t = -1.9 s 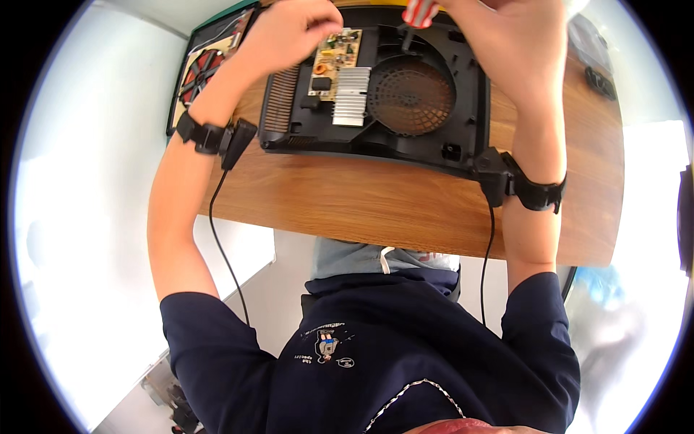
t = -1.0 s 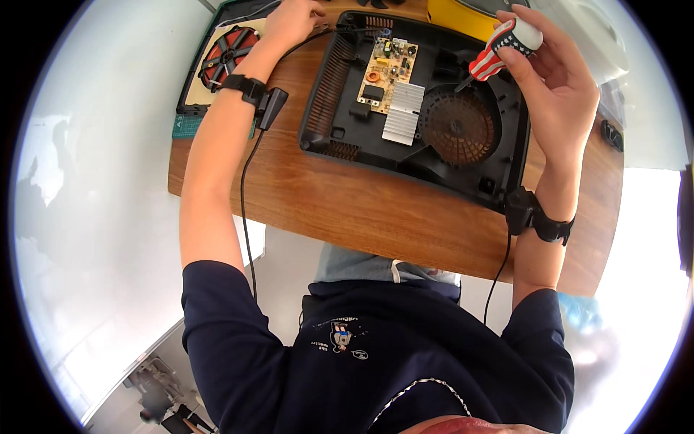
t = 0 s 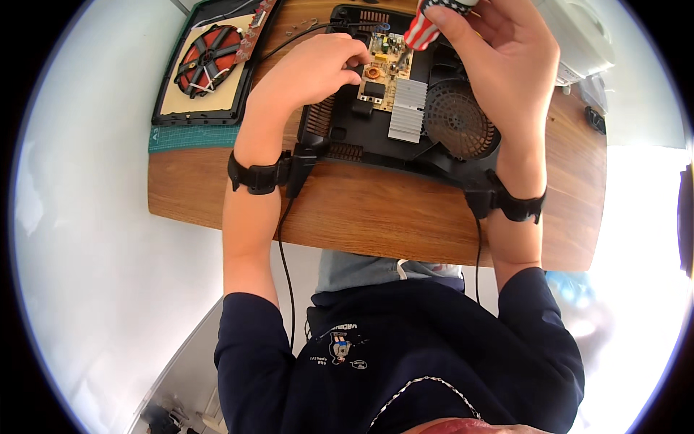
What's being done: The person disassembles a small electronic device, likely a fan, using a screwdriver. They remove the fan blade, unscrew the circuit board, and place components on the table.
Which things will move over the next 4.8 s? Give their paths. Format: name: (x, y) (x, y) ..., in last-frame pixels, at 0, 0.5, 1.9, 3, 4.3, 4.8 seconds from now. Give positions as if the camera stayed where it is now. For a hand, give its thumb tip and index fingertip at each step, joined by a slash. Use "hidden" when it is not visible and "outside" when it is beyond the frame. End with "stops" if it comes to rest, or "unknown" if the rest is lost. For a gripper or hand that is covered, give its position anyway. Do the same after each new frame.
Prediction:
stars-and-stripes screwdriver: (427, 24) (419, 22) (380, 49) (378, 43) (387, 43) (384, 33)
left hand: (356, 75)/(362, 60) (373, 81)/(374, 69) (368, 87)/(362, 76) (355, 68)/(365, 54) (364, 71)/(367, 63) (371, 67)/(372, 62)
right hand: (438, 11)/outside (430, 1)/outside (381, 36)/outside (366, 56)/(356, 8) (374, 46)/outside (377, 40)/outside

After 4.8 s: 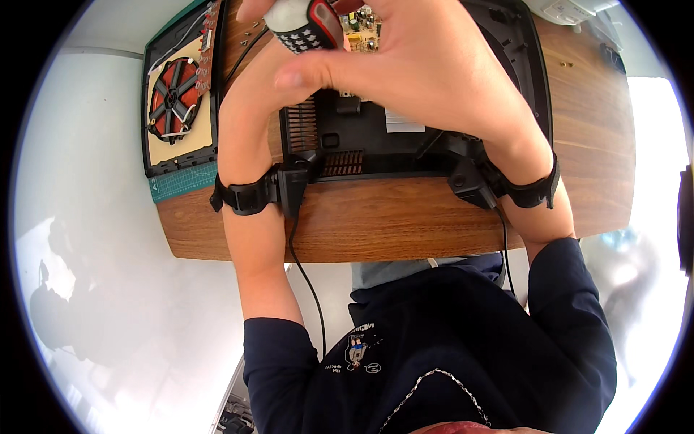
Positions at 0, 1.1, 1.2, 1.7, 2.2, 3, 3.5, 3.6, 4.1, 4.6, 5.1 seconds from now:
stars-and-stripes screwdriver: (309, 29) (340, 41) (329, 41) (302, 21) (324, 26) (330, 53) (334, 40) stops
left hand: (342, 53)/(342, 47) (336, 64)/(338, 59) (338, 65)/(341, 59) (341, 63)/(336, 59) (344, 65)/(342, 63) (342, 66)/(342, 55) (339, 70)/(336, 62) (339, 71)/(334, 62) (337, 70)/(333, 63) (340, 70)/(336, 67) (344, 71)/(334, 66)
right hand: (302, 43)/outside (331, 19)/outside (314, 42)/outside (298, 38)/outside (297, 43)/outside (318, 18)/outside (328, 23)/outside (326, 29)/outside (324, 31)/outside (323, 35)/outside (312, 30)/outside

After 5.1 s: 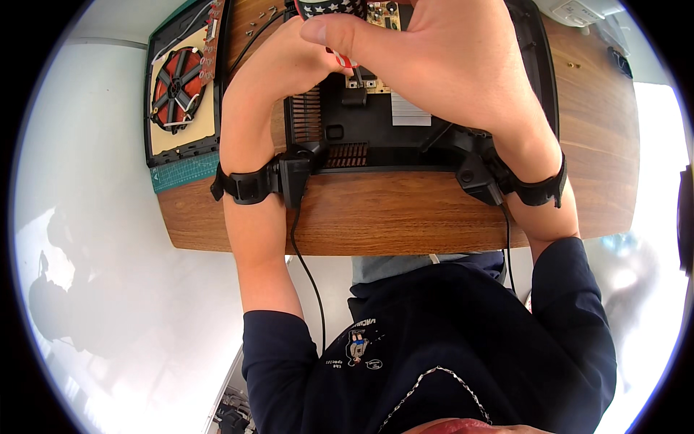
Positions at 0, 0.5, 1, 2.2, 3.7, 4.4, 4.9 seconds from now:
stars-and-stripes screwdriver: (336, 33) (335, 33) (331, 29) (364, 17) hidden hidden hidden
circuit board with heatsink: (387, 75) (387, 75) (387, 75) (387, 75) (387, 75) (383, 58) (390, 53)
small metal screw: hidden hidden hidden (360, 64) (247, 29) hidden hidden
left hand: (349, 63)/(338, 58) (348, 61)/(338, 57) (343, 60)/(333, 59) (346, 68)/(346, 58) (237, 26)/(237, 15) (377, 127)/(407, 52) (385, 120)/(414, 43)
right hand: (317, 20)/outside (333, 18)/outside (323, 19)/outside outside unknown

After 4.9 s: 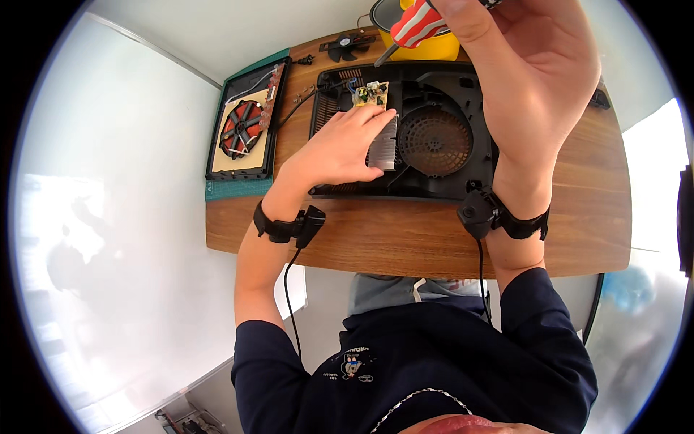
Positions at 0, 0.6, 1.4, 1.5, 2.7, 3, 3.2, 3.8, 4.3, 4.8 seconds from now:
stars-and-stripes screwdriver: (423, 22) (427, 18) (406, 53) (399, 58) (382, 79) (380, 79) (380, 78) (365, 82) (330, 110) (377, 68)
circuit board with heatsink: (375, 122) (376, 119) (341, 94) (342, 94) (364, 87) (363, 86) (362, 84) (323, 72) (305, 77) (231, 91)
black power cord: (303, 100) (303, 100) hidden hidden (325, 86) (324, 86) (316, 86) (289, 108) (258, 139) (295, 90)
left hand: (373, 168)/(391, 114) (374, 172)/(390, 108) (332, 115)/(323, 64) (332, 112)/(323, 63) (322, 87)/(316, 95) (323, 85)/(318, 95) (321, 86)/(311, 93) (319, 96)/(303, 73) (299, 102)/(292, 87) (218, 104)/(222, 98)
right hand: outside outside (365, 81)/(347, 21) (360, 91)/(345, 27) (367, 99)/(348, 60) (365, 99)/(349, 59) (365, 96)/(346, 56) (334, 92)/(313, 45) (308, 121)/(274, 68) (337, 65)/(319, 30)

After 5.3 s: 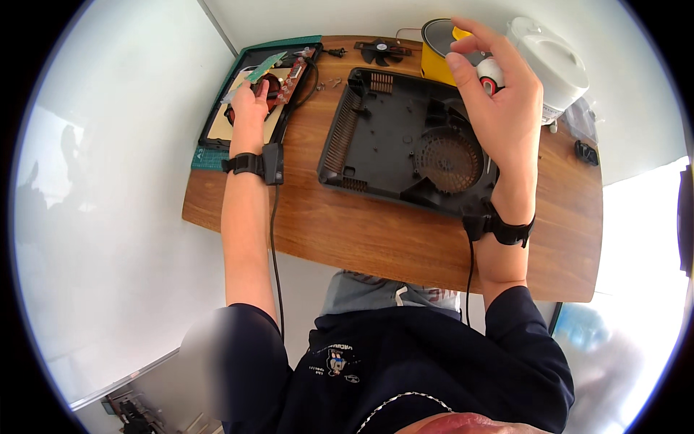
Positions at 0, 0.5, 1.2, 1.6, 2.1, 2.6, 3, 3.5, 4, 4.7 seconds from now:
stars-and-stripes screwdriver: (489, 77) (505, 78) (561, 132) (503, 129) (468, 129) (462, 133) (461, 134) (461, 134) (467, 134) (451, 121)
left hand: (247, 80)/(249, 79) (253, 74)/(256, 78) (337, 100)/(337, 92) (344, 113)/(354, 102) (338, 118)/(347, 106) stops
right hand: (455, 56)/(457, 25) (478, 55)/(480, 24) (601, 78)/(606, 55) (536, 88)/(532, 65) (481, 94)/(470, 84) (467, 96)/(455, 92) (466, 109)/(468, 97) (468, 136)/(459, 110) (482, 134)/(468, 103) (456, 124)/(456, 102)

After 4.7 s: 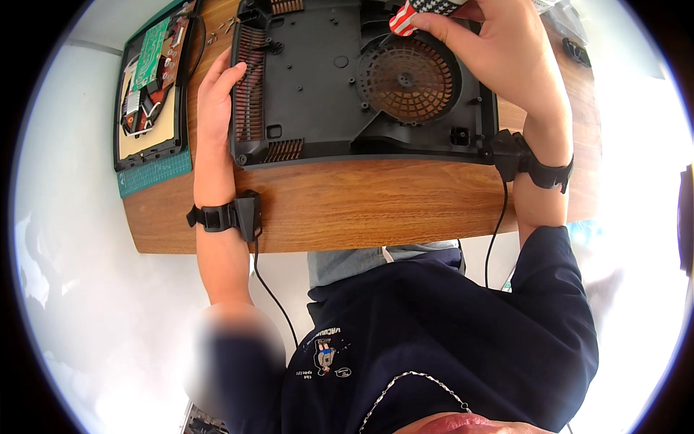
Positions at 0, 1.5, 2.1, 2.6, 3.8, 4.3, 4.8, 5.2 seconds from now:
stars-and-stripes screwdriver: (414, 13) (388, 41) (387, 34) (405, 24) (389, 43) (384, 49) (386, 52) (383, 62)
right hand: (423, 17)/outside (393, 63)/(375, 14) (381, 27)/outside outside (386, 41)/outside (382, 66)/(382, 11) (385, 61)/(388, 11) (379, 84)/(375, 31)

